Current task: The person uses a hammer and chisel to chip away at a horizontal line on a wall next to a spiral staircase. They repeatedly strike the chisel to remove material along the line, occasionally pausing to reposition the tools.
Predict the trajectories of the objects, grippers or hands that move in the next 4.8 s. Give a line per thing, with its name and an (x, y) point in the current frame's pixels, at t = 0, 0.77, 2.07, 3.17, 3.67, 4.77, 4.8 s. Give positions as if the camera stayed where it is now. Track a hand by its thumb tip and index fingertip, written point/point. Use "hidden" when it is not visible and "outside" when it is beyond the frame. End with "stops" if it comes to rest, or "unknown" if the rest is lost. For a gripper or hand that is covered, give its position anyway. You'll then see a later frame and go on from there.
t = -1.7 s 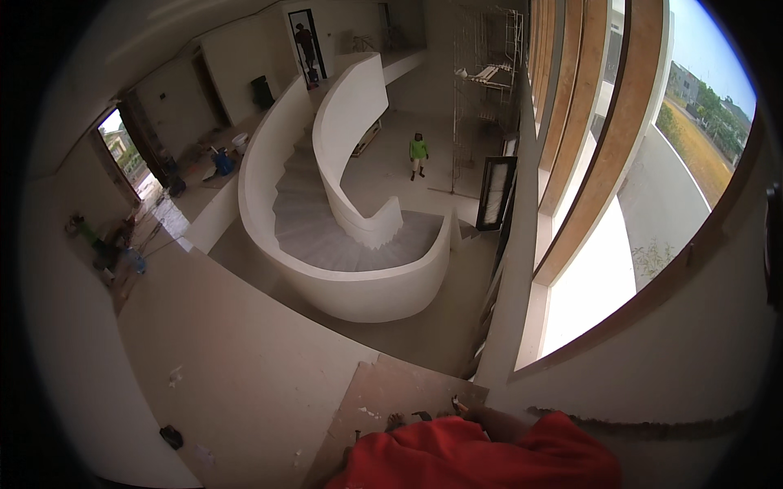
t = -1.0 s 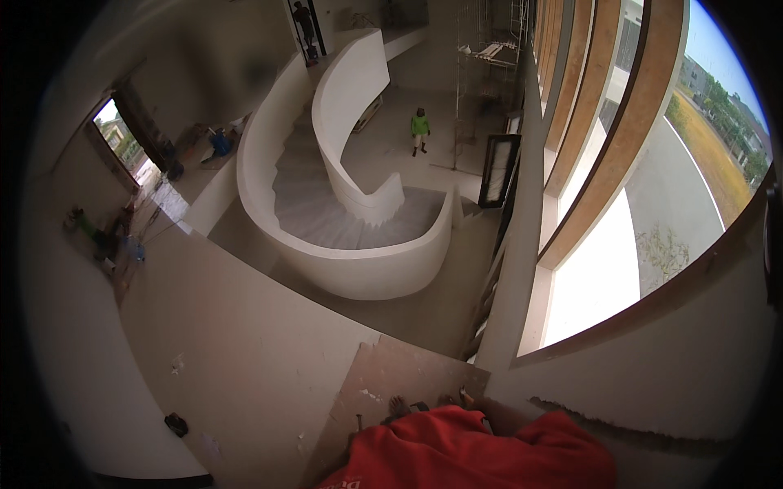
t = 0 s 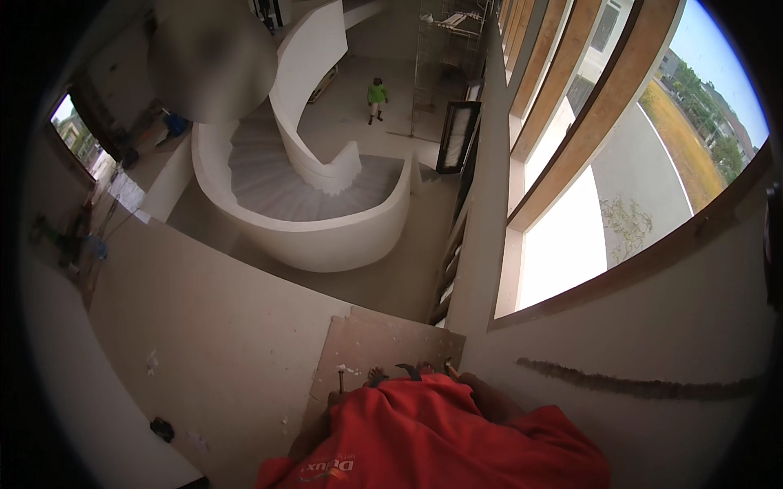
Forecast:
claw hammer with orange handle: (450, 368) (466, 385) (456, 415) (350, 350) (329, 323) (367, 314) (371, 312)
steel chisel: (341, 383) (466, 330) (472, 236) (328, 343) hidden (366, 345) (366, 345)
left hand: (336, 397)/(339, 401) (459, 340)/(470, 335) (465, 246)/(458, 246) (326, 333)/(329, 335) (330, 329)/(324, 330) (359, 310)/(373, 318) (355, 315)/(374, 322)
right hand: (444, 384)/(457, 382) (457, 394)/(468, 400) (445, 422)/(454, 434) outside/(210, 470) (254, 403)/(240, 374) (371, 339)/(381, 336) (372, 339)/(382, 336)

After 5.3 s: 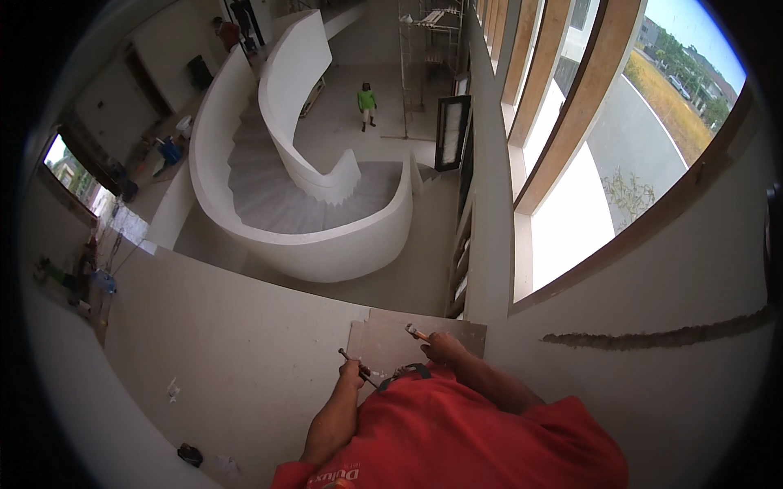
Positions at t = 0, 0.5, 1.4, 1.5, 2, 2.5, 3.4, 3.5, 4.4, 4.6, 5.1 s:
claw hammer with orange handle: (421, 336) (433, 347) (448, 339) (453, 339) (475, 350) (479, 348) (481, 379) (479, 377) (492, 342) (490, 316) (479, 278)
steel chisel: (360, 370) (358, 389) (356, 398) (353, 393) (379, 372) (380, 373) (312, 307) (314, 305) (428, 332) (427, 330) (499, 329)
left hand: (357, 359)/(359, 359) (359, 380)/(358, 384) (348, 390)/(355, 392) (341, 387)/(350, 388) (376, 366)/(376, 367) (381, 367)/(381, 368) (313, 301)/(313, 307) (320, 298)/(319, 305) (429, 325)/(428, 325) (428, 324)/(429, 325) (500, 324)/(502, 324)
right hand: (420, 349)/(431, 345) (432, 364)/(443, 361) (449, 349)/(455, 351) (452, 351)/(458, 352) (468, 361)/(476, 357) (472, 365)/(483, 358) (478, 389)/(480, 380) (475, 386)/(478, 379) (491, 354)/(499, 351) (500, 323)/(502, 321) (489, 282)/(495, 279)

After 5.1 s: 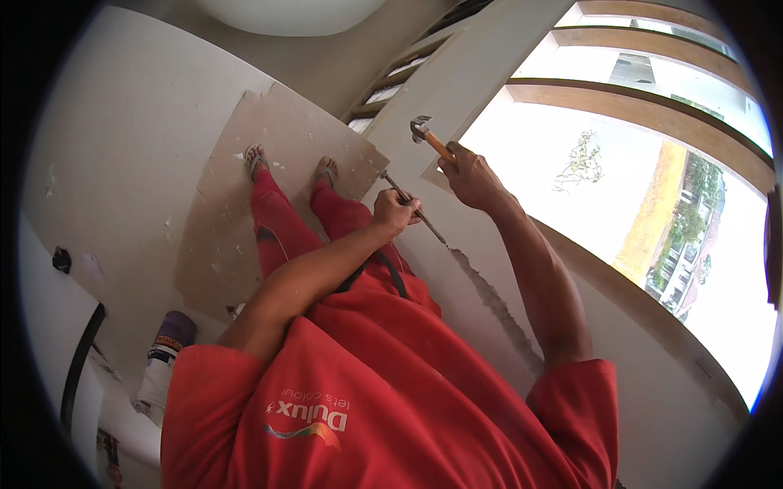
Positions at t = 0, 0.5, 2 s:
claw hammer with orange handle: (436, 144) (430, 151) (414, 176)
steel chisel: (412, 207) (427, 213) (428, 214)
left hand: (417, 201)/(419, 202) (433, 211)/(433, 211) (433, 212)/(433, 213)
right hand: (445, 162)/(452, 159) (439, 169)/(447, 166) (418, 180)/(433, 177)

